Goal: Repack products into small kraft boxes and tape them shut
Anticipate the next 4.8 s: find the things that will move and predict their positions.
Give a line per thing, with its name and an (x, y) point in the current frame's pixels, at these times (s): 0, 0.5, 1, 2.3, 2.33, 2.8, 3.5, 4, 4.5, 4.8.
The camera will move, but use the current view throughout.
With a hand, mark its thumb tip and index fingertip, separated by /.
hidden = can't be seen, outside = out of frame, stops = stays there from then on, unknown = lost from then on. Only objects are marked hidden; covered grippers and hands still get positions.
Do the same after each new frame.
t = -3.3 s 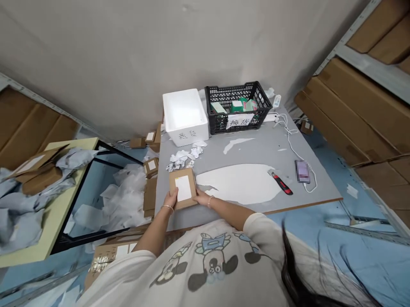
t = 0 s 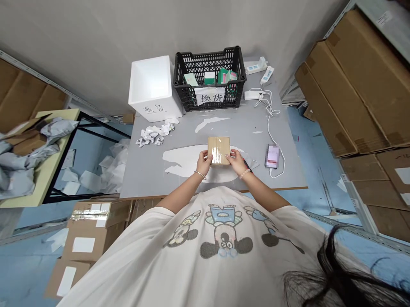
small kraft cardboard box: (218, 150) (219, 158) (220, 159) (218, 150) (218, 150) (215, 150) (215, 155) (215, 152) (214, 157) (213, 163)
right hand: (226, 156)/(230, 151) (232, 146)/(228, 153) (227, 153)/(229, 152) (221, 151)/(226, 148) (221, 152)/(226, 148) (221, 163)/(225, 155) (225, 164)/(223, 154) (214, 172)/(211, 158) (236, 169)/(232, 164) (244, 172)/(245, 165)

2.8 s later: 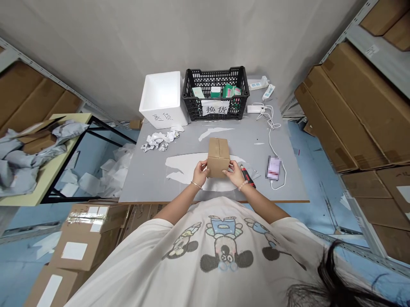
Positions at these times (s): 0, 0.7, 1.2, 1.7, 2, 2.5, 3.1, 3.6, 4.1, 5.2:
small kraft cardboard box: (218, 158) (217, 163) (217, 160) (216, 165) (215, 171) stops
left hand: (211, 169)/(208, 164) (208, 170)/(208, 164) (214, 170)/(213, 164) (223, 176)/(217, 161) (214, 183)/(220, 170) (221, 185)/(221, 170) (230, 184)/(229, 161) stops
right hand: (223, 171)/(227, 163) (227, 172)/(225, 163) (216, 180)/(214, 166) (237, 178)/(233, 173) (245, 181)/(247, 175) (248, 179)/(251, 175) (240, 176)/(240, 178) (239, 175)/(239, 176) (241, 178)/(241, 181) (240, 173)/(240, 174)

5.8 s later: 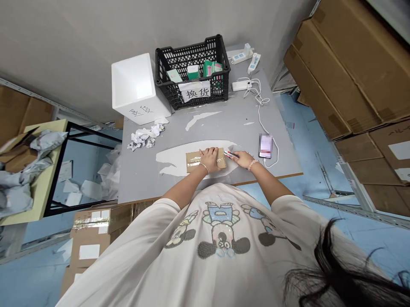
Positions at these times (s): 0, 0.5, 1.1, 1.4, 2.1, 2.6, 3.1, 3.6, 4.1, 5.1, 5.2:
red and black utility knife: (232, 156) (233, 168) (238, 167) (235, 167) (236, 154) (236, 153) (235, 154) (236, 157) (236, 153) (237, 159) (236, 164)
left hand: (223, 170)/(219, 148) (223, 169)/(219, 148) (206, 149)/(198, 151) (202, 151)/(200, 157) (226, 167)/(224, 141) (227, 166)/(226, 144) stops
right hand: (231, 158)/(232, 160) (233, 170)/(234, 170) (236, 167)/(235, 169) (233, 165)/(232, 167) (236, 155)/(235, 159) (235, 154)/(236, 159) (234, 155)/(235, 159) (236, 159)/(238, 161) (236, 154)/(237, 158) (236, 161)/(238, 163) (235, 164)/(237, 166)

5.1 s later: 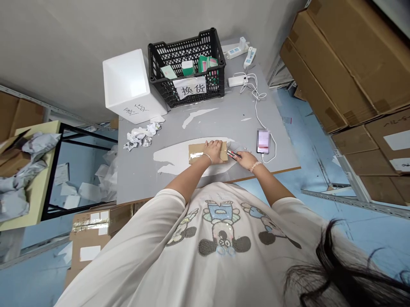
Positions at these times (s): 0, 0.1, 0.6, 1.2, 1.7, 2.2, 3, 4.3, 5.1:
small kraft cardboard box: (208, 153) (208, 153) (208, 152) (209, 151) (209, 153) (209, 153) (209, 152) (210, 151) (217, 152)
red and black utility knife: (234, 155) (234, 160) (245, 150) (195, 153) (195, 153) (201, 153) (226, 150) (249, 158) (252, 160)
left hand: (226, 163)/(223, 142) (226, 163)/(223, 142) (213, 164)/(210, 149) (196, 165)/(201, 158) (197, 165)/(201, 158) (196, 165)/(202, 159) (195, 165)/(201, 159) (203, 164)/(198, 143) (212, 164)/(204, 144)
right hand: (234, 157)/(235, 159) (233, 160)/(235, 163) (246, 151)/(246, 154) (197, 153)/(202, 151) (198, 153)/(201, 152) (205, 152)/(208, 153) (230, 151)/(233, 151) (252, 160)/(253, 158) (257, 148)/(261, 142)

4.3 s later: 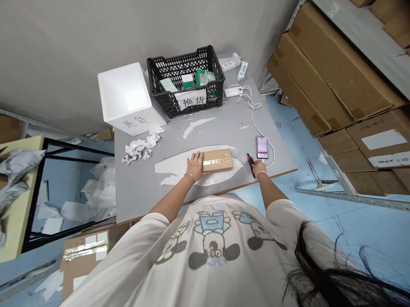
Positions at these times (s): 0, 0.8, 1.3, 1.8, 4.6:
left hand: (209, 173)/(203, 153) (218, 173)/(208, 154) (219, 161)/(216, 152) (218, 162)/(216, 153) (200, 173)/(198, 169)
right hand: (253, 166)/(254, 164) (257, 154)/(259, 148) unknown

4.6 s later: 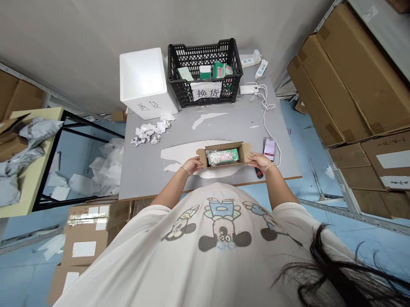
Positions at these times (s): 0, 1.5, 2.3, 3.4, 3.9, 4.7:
green and pink product box: (223, 157) (221, 159) (246, 152) (221, 157) (211, 163) (213, 162)
left hand: (204, 164)/(203, 160) (215, 172)/(219, 169) (217, 179)/(219, 172) (222, 166)/(216, 147) (212, 165)/(215, 158) (211, 175)/(213, 154)
right hand: (246, 158)/(246, 156) (233, 161)/(229, 154) (253, 158)/(253, 139) (236, 135)/(230, 133) (221, 139)/(216, 142) unknown

